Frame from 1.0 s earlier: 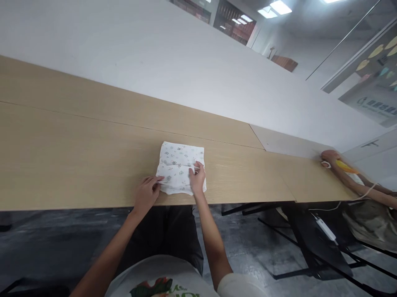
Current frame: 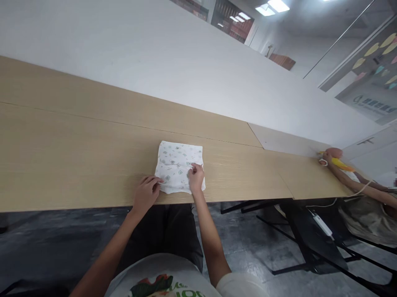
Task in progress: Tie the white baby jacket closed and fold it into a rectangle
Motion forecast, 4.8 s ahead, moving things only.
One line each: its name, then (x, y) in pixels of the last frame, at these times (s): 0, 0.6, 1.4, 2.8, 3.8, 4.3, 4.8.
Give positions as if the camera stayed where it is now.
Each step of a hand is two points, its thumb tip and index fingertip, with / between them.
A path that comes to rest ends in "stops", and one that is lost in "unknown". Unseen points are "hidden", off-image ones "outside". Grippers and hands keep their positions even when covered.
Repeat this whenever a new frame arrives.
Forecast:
white patterned baby jacket: (179, 167) (179, 167) (179, 168) (178, 158) stops
left hand: (157, 183)/(163, 183) (147, 184)/(157, 179) (152, 165)/(155, 168) (160, 153)/(159, 145) (157, 151)/(157, 148) (157, 151)/(159, 149) (157, 151)/(157, 146)
right hand: (192, 171)/(190, 165) (208, 181)/(201, 177) (205, 168)/(203, 166) (202, 160)/(198, 158) stops

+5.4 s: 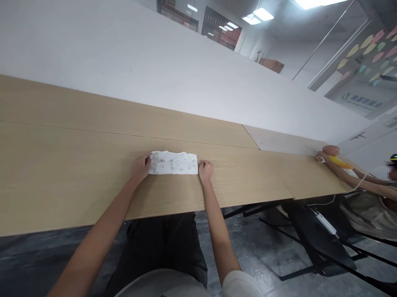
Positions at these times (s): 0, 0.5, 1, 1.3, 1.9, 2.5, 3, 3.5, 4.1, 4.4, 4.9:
white patterned baby jacket: (174, 163) (173, 163) (173, 163) (172, 163) (171, 171) (172, 170) (167, 219) (173, 193) (169, 191) (169, 180) (168, 180)
left hand: (150, 159)/(152, 154) (142, 161)/(144, 157) (143, 161)/(144, 157) (149, 157)/(150, 152) (156, 162)/(155, 159) (151, 156)/(148, 159) (135, 164)/(135, 159) (149, 170)/(146, 168) (138, 164)/(129, 165) (139, 154)/(132, 156) (143, 155)/(143, 154)
right hand: (204, 164)/(200, 162) (205, 166)/(204, 163) (204, 165)/(203, 164) (199, 158)/(196, 155) (192, 164)/(191, 162) (199, 159)/(199, 161) (214, 165)/(215, 166) (198, 173)/(194, 166) (210, 167)/(212, 169) (212, 156)/(213, 158) (196, 161)/(196, 161)

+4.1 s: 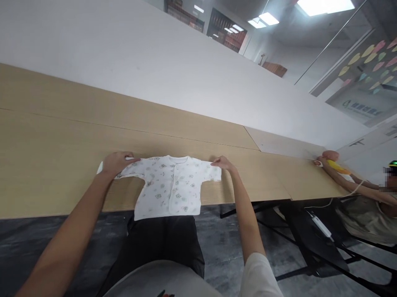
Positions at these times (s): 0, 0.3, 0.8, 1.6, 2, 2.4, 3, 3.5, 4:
white patterned baby jacket: (171, 186) (171, 176) (170, 175) (173, 172) stops
left hand: (141, 158)/(133, 159) (142, 149)/(136, 150) (147, 150)/(147, 149) (175, 155)/(174, 157) (174, 156)/(174, 158) (175, 155)/(175, 157) (176, 155)/(177, 157) (176, 157)/(177, 158) (176, 164)/(176, 166)
right hand: (211, 165)/(213, 166) (213, 154)/(214, 157) (197, 158)/(197, 159) (180, 155)/(177, 154) (180, 156)/(175, 154) (181, 156)/(175, 154) (180, 154)/(177, 152) (183, 155)/(180, 151) (179, 164)/(177, 165)

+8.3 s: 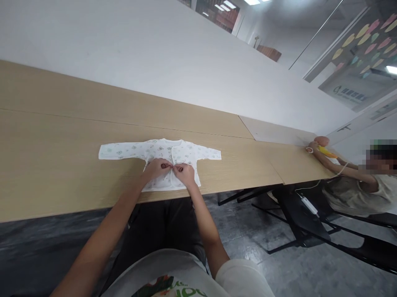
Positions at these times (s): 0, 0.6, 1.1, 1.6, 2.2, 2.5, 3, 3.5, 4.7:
left hand: (169, 168)/(172, 168) (172, 168)/(171, 170) (172, 168)/(171, 170) (171, 165)/(169, 166) (169, 163)/(167, 165) (169, 162)/(167, 164) (169, 164)/(172, 162) (169, 163)/(171, 163) (167, 162)/(168, 154)
right hand: (173, 167)/(172, 169) (176, 167)/(173, 167) (176, 166)/(174, 167) (180, 165)/(179, 165) (181, 165)/(178, 163) (182, 164)/(179, 162) stops

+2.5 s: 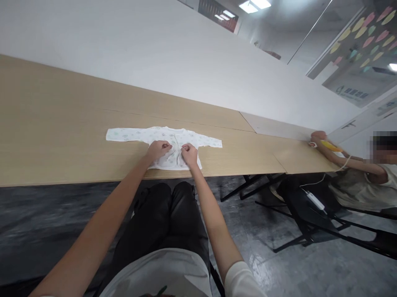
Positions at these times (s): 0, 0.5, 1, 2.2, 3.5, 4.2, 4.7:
left hand: (172, 147)/(170, 150) (172, 148)/(175, 148) (172, 148)/(174, 149) (170, 147)/(171, 141) (172, 135)/(172, 138) (172, 135)/(174, 137) (173, 134)/(174, 136)
right hand: (184, 150)/(182, 148) (185, 148)/(181, 149) (187, 149)/(183, 148) (185, 149)/(182, 149) (174, 136)/(174, 136) (179, 137)/(176, 134) (177, 136)/(173, 132)

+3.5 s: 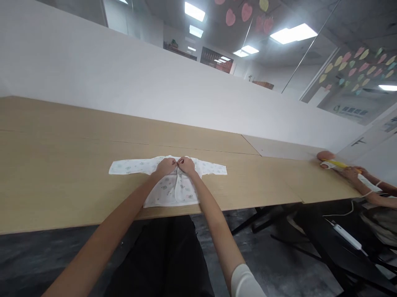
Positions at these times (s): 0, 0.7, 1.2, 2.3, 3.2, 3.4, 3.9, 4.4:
left hand: (176, 164)/(176, 167) (176, 164)/(178, 165) (177, 163)/(178, 164) (177, 163)/(178, 163) (171, 170)/(176, 173) (174, 170)/(177, 172) (179, 171)/(180, 173) (179, 169)/(180, 170)
right hand: (178, 164)/(178, 164) (183, 165)/(180, 163) (181, 165)/(177, 160) (180, 164)/(181, 161) (176, 173)/(179, 175) (180, 170)/(180, 173) (182, 172)/(180, 168) (182, 169)/(182, 164)

